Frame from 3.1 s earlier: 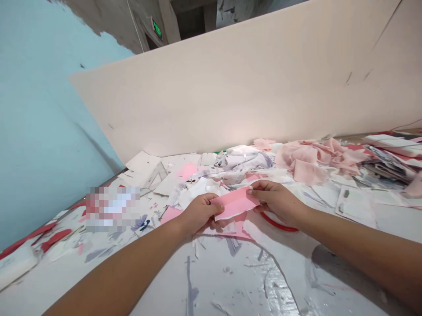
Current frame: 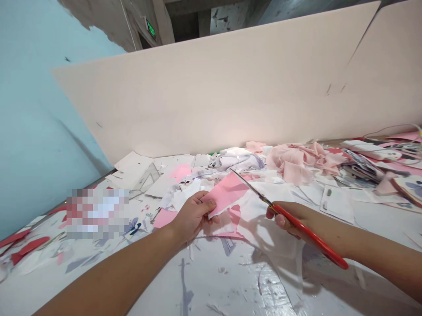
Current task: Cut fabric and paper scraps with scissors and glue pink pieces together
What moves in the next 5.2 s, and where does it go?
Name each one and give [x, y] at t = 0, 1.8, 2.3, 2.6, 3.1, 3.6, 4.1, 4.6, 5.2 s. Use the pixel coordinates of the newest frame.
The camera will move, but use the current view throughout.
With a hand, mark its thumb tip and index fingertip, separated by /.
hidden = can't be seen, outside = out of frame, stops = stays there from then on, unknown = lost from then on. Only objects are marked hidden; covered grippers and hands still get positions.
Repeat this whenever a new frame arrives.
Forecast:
pink paper strip: [226, 192] [226, 193] [227, 193] [228, 193] [227, 193] [227, 192] [226, 194] [250, 226] [248, 222]
red and yellow handled scissors: [274, 206] [275, 209] [276, 210] [276, 210] [275, 209] [275, 208] [276, 201] [283, 195] [283, 194]
left hand: [217, 201]/[212, 203] [217, 202]/[213, 203] [218, 201]/[215, 203] [218, 202]/[215, 204] [218, 202]/[214, 204] [219, 200]/[214, 204] [218, 202]/[214, 204] [237, 227]/[234, 227] [234, 226]/[232, 223]
right hand: [271, 219]/[276, 225] [274, 211]/[282, 232] [279, 211]/[280, 233] [275, 210]/[279, 231] [271, 210]/[292, 231] [268, 214]/[295, 237] [274, 202]/[286, 225] [263, 219]/[280, 216] [264, 217]/[279, 217]

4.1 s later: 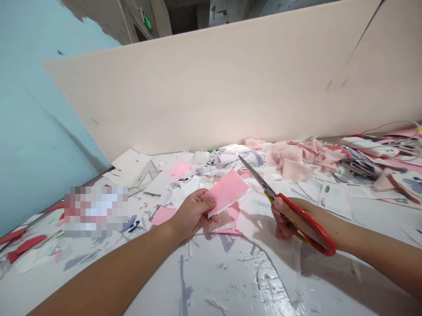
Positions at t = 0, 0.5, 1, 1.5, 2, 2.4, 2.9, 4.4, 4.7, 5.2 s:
pink paper strip: [226, 191] [250, 223] [247, 219] [246, 215] [248, 216] [249, 216] [245, 214] stops
red and yellow handled scissors: [276, 197] [282, 192] [282, 191] [284, 189] [285, 187] [281, 189] [275, 189] [271, 204] [276, 211] [260, 207]
floral print fabric scrap: [132, 225] [132, 225] [132, 225] [132, 225] [132, 225] [132, 225] [135, 224] [240, 238] [241, 229] [231, 250]
left hand: [217, 199]/[213, 201] [236, 224]/[233, 224] [233, 223]/[231, 220] [230, 213]/[225, 217] [230, 216]/[228, 218] [180, 192]/[182, 187] [141, 216]/[145, 207] [236, 238]/[236, 202] [229, 217]/[224, 190] [240, 250]/[235, 203]
right hand: [273, 199]/[284, 221] [262, 216]/[279, 213] [263, 214]/[278, 214] [264, 212]/[277, 210] [267, 210]/[277, 209] [268, 211]/[275, 211] [269, 205]/[273, 203] [255, 232]/[271, 227] [258, 238]/[271, 230] [244, 244]/[242, 220]

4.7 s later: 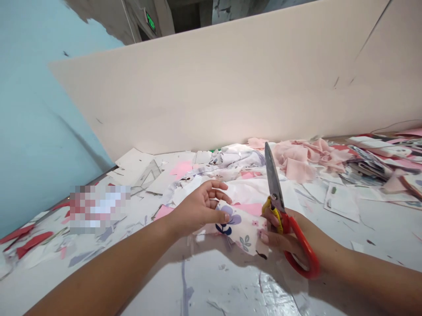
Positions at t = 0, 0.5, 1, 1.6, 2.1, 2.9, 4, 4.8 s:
red and yellow handled scissors: [280, 212] [263, 209] [268, 185] [265, 193] [261, 202] [253, 220] stops
floral print fabric scrap: [243, 231] [232, 253] [237, 230] [226, 219] [222, 206] [224, 211] [230, 217] [229, 217]
left hand: [231, 218]/[226, 191] [241, 252]/[237, 203] [235, 214]/[236, 213] [225, 198]/[218, 198] [216, 183]/[212, 181] [214, 181]/[211, 180] [219, 187]/[217, 190] [219, 187]/[218, 190]
right hand: [261, 240]/[274, 232] [246, 246]/[244, 221] [240, 207]/[254, 205] [252, 205]/[260, 218] unknown

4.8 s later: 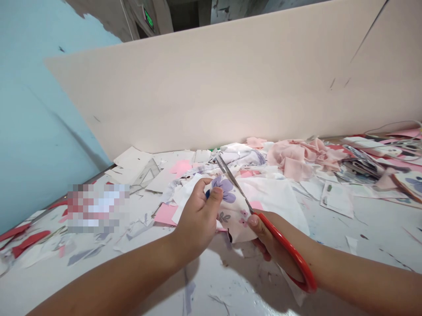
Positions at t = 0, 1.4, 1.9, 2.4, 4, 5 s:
floral print fabric scrap: [232, 211] [242, 219] [218, 185] [221, 188] [220, 190] [249, 222]
left hand: [220, 184]/[220, 187] [241, 206]/[236, 203] [213, 175]/[210, 171] [217, 179]/[214, 177] [214, 179]/[208, 190] [231, 218]/[235, 226]

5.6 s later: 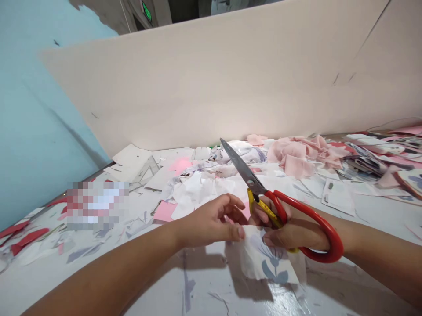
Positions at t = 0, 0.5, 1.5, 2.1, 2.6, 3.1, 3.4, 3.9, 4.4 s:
pink paper strip: [245, 211] [245, 211] [250, 200] [240, 229] [249, 215] [253, 213] [244, 208] stops
red and yellow handled scissors: [262, 193] [275, 186] stops
floral print fabric scrap: [265, 256] [245, 238] [236, 229] [232, 240] [235, 229] [211, 218] [239, 224] [253, 223] hidden
left hand: [246, 234]/[246, 212] [230, 224]/[228, 228] [215, 219]/[221, 209] [221, 209]/[221, 203] [222, 200]/[219, 191] [222, 197]/[219, 192] [219, 197]/[216, 192] [228, 205]/[220, 196] [225, 197]/[217, 206]
right hand: [269, 238]/[270, 222] [275, 200]/[287, 200] [262, 195]/[266, 200] [250, 223]/[252, 222] [252, 214]/[245, 200] [266, 217]/[245, 202] [253, 205]/[257, 204] [254, 200]/[259, 193] [253, 207]/[258, 192]

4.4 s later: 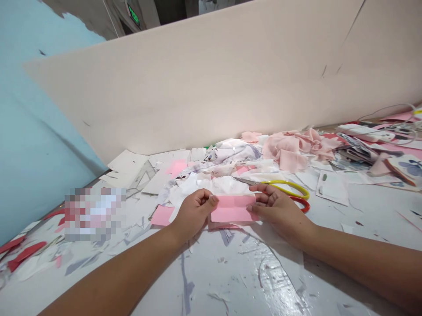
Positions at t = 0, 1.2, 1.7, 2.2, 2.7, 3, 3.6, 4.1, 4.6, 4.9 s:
pink paper strip: [233, 209] [231, 203] [232, 203] [232, 204] [233, 204] [233, 205] [236, 197] [240, 201] [257, 198] [262, 210]
floral print fabric scrap: hidden [240, 216] hidden hidden hidden hidden [239, 208] [244, 219] [226, 203] [232, 194]
left hand: [219, 197]/[212, 206] [220, 202]/[213, 201] [220, 202]/[217, 195] [220, 201]/[218, 200] [220, 200]/[217, 201] [220, 201]/[217, 201] [218, 195]/[215, 194] [224, 196]/[217, 199] [220, 190]/[218, 197] [213, 193]/[211, 189]
right hand: [248, 205]/[252, 190] [246, 198]/[252, 199] [247, 199]/[252, 198] [247, 197]/[253, 197] [247, 197]/[255, 199] [246, 195]/[255, 199] [251, 188]/[261, 191] [255, 198]/[253, 193] [265, 197]/[264, 202] [269, 204]/[270, 212]

